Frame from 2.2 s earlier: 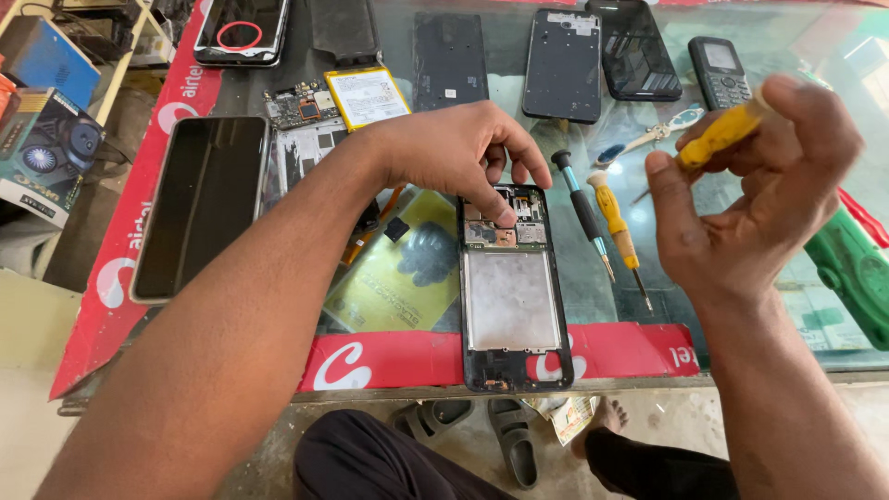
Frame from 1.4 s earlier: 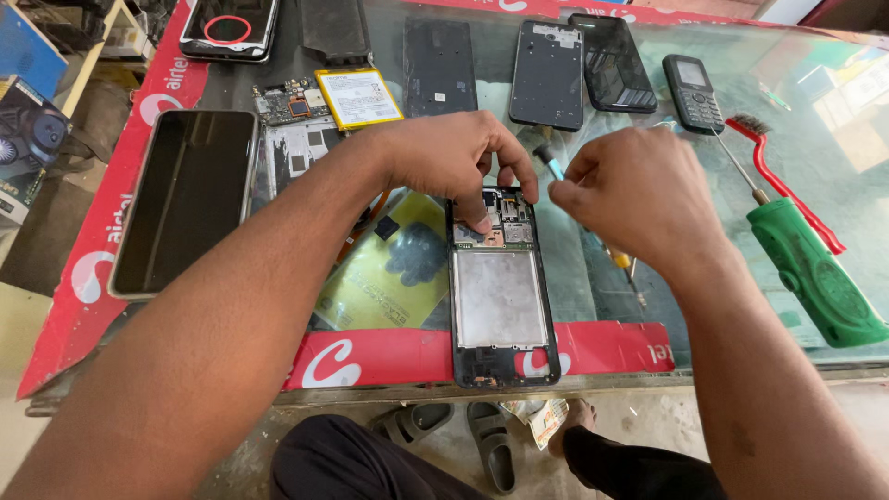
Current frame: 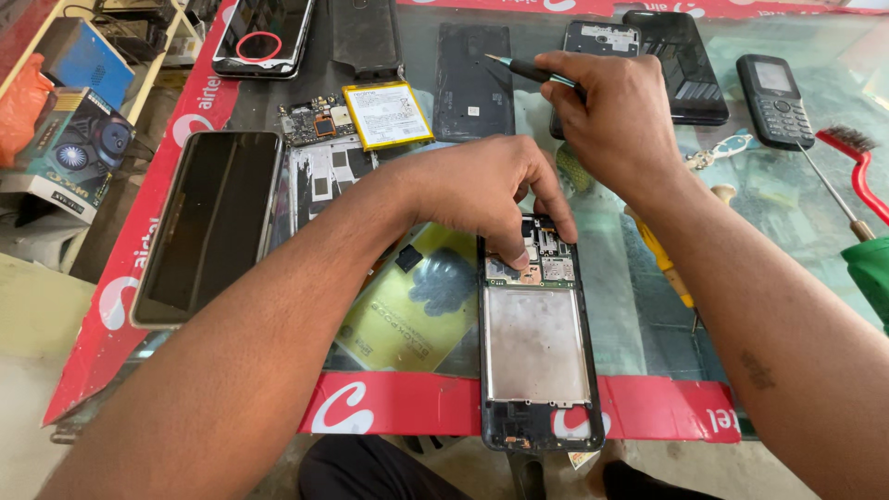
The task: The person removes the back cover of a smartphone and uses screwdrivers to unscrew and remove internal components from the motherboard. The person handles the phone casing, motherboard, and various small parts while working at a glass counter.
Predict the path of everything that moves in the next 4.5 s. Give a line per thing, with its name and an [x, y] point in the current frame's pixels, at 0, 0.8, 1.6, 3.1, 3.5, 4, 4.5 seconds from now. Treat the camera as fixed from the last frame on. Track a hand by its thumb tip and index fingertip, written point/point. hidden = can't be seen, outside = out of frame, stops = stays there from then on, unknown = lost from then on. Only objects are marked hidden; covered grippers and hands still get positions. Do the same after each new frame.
black and teal precision screwdriver: [545, 75] [561, 72] [630, 252] [592, 260] [595, 256] stops
opened phone frame with motherboard: [536, 331] [535, 334] [544, 338] [548, 342] stops
left hand: [512, 269]/[567, 238] [506, 275]/[561, 243] [509, 283]/[555, 241] stops
right hand: [527, 69]/[523, 33] [560, 68]/[557, 39] [676, 250]/[648, 223] [633, 256]/[607, 235] [635, 253]/[610, 231] stops

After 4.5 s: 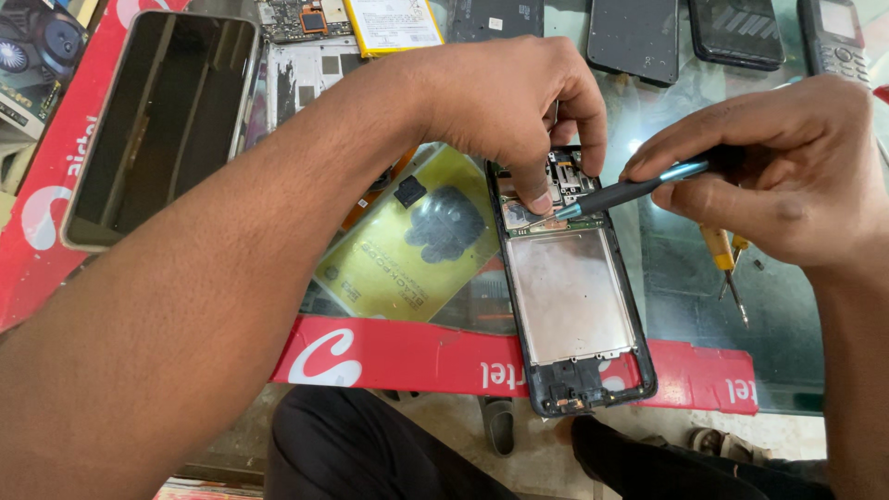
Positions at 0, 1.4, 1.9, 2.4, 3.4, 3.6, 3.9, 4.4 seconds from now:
yellow screwdriver with tan lower grip: [718, 246] [762, 177] [631, 54] [597, 106] [596, 113] [595, 120] [594, 144] [586, 160]
black and teal precision screwdriver: [631, 187] [689, 138] stops
left hand: [526, 214]/[577, 173] [537, 206]/[586, 165] [540, 204]/[582, 160] [531, 204]/[568, 163] [524, 200]/[544, 162] [531, 206]/[549, 163] [532, 199]/[565, 166] [520, 194]/[565, 167]
right hand: [674, 188]/[651, 160] [738, 150]/[772, 89] [624, 70]/outside [609, 118]/[701, 21] [599, 138]/[710, 17] [587, 146]/[701, 20] [568, 192]/[661, 53] [542, 219]/[627, 77]

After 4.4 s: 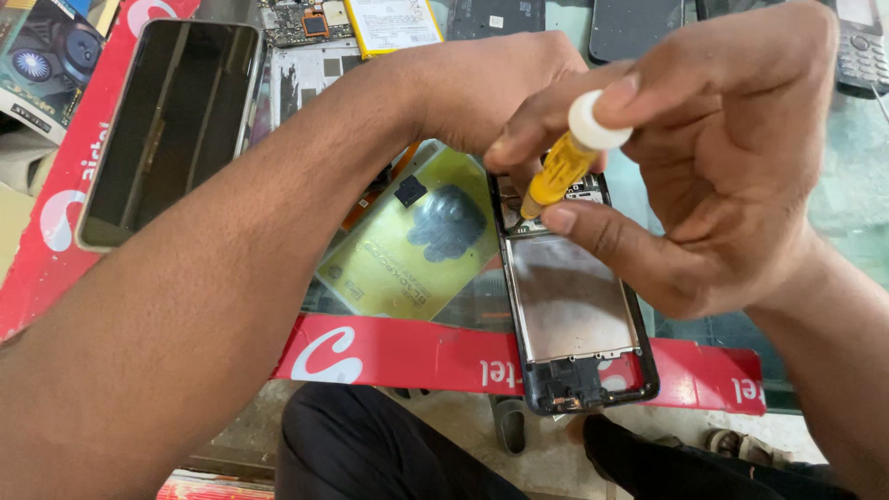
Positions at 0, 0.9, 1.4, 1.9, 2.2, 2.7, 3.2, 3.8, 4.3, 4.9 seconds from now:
yellow screwdriver with white cap: [767, 228] [767, 228] [767, 228] [823, 101] [575, 59] [571, 130] [566, 131] [547, 176] [547, 190] [549, 198]
yellow screwdriver with tan lower grip: [560, 169] [715, 159] [646, 179] stops
left hand: [522, 195]/[568, 167] [533, 222]/[585, 174] [530, 216]/[585, 173] [533, 211]/[587, 171] [533, 207]/[564, 163] [526, 210]/[559, 164] [529, 216]/[569, 163] [533, 195]/[558, 171] stops
right hand: [540, 220]/[618, 80] [646, 140]/[680, 84] [764, 184]/[841, 138] [786, 81]/[799, 63] [594, 109]/[630, 27] [574, 161]/[649, 11] [569, 161]/[628, 53] [536, 222]/[609, 83] [530, 249]/[600, 111] [540, 243]/[599, 120]

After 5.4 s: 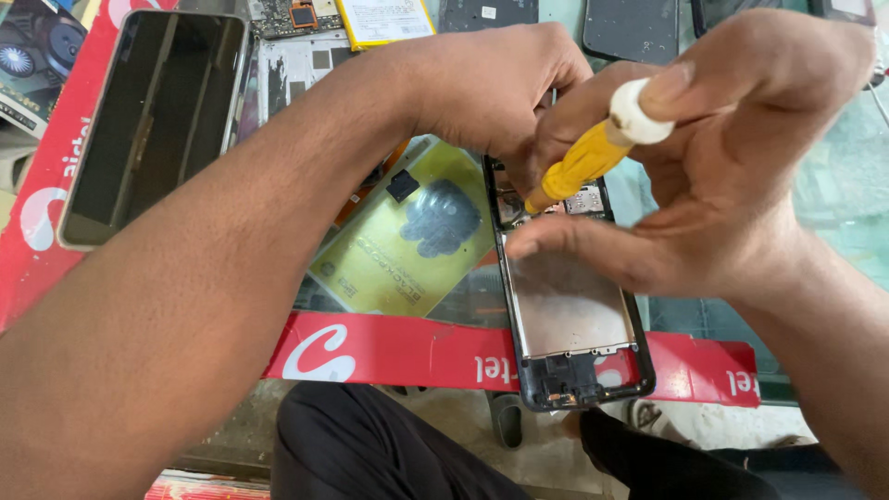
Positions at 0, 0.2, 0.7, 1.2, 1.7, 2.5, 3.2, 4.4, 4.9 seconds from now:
yellow screwdriver with white cap: [583, 161] [580, 156] [583, 160] [586, 158] [575, 156] [567, 153] [564, 160] [732, 11] outside
left hand: [528, 190]/[550, 163] [545, 186]/[556, 168] [516, 192]/[555, 166] [522, 189]/[556, 169] [519, 186]/[564, 169] [529, 196]/[579, 157] [542, 197]/[589, 170] [539, 227]/[579, 169] [577, 213]/[634, 165]
right hand: [543, 229]/[630, 65] [550, 219]/[625, 65] [559, 218]/[663, 83] [547, 217]/[638, 61] [554, 212]/[660, 41] [538, 218]/[639, 76] [530, 224]/[650, 87] [654, 105]/outside [699, 29]/outside

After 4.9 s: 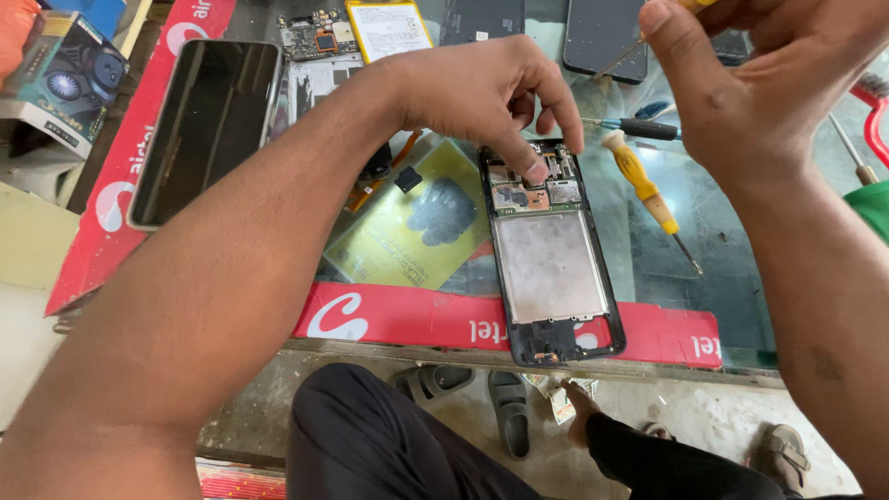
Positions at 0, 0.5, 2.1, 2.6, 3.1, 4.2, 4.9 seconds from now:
yellow screwdriver with white cap: [681, 7] outside hidden hidden hidden [624, 51] [617, 59]
right hand: [657, 44]/outside [673, 4]/outside unknown

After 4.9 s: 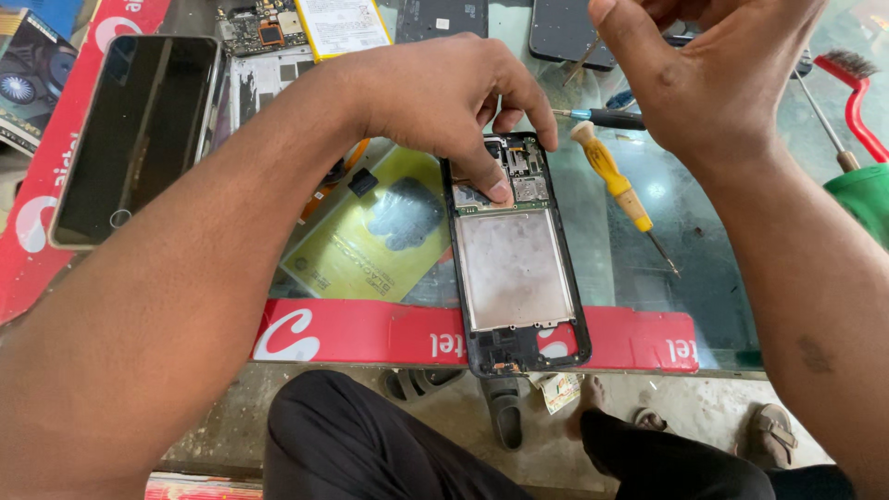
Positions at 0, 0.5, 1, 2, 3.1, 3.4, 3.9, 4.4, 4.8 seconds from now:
yellow screwdriver with white cap: [592, 47] [710, 34] [633, 74] [651, 108] [639, 112] [640, 116] [631, 112] stops
left hand: [488, 204]/[541, 148] [485, 209]/[539, 150] [487, 209]/[530, 153] [485, 214]/[532, 158] [483, 218]/[528, 161] stops
right hand: [624, 7]/[643, 13] [616, 75]/[605, 63] [575, 102]/[562, 127] [589, 187]/[574, 168] [577, 189]/[570, 173] [579, 192]/[573, 175] [573, 190]/[572, 176] stops

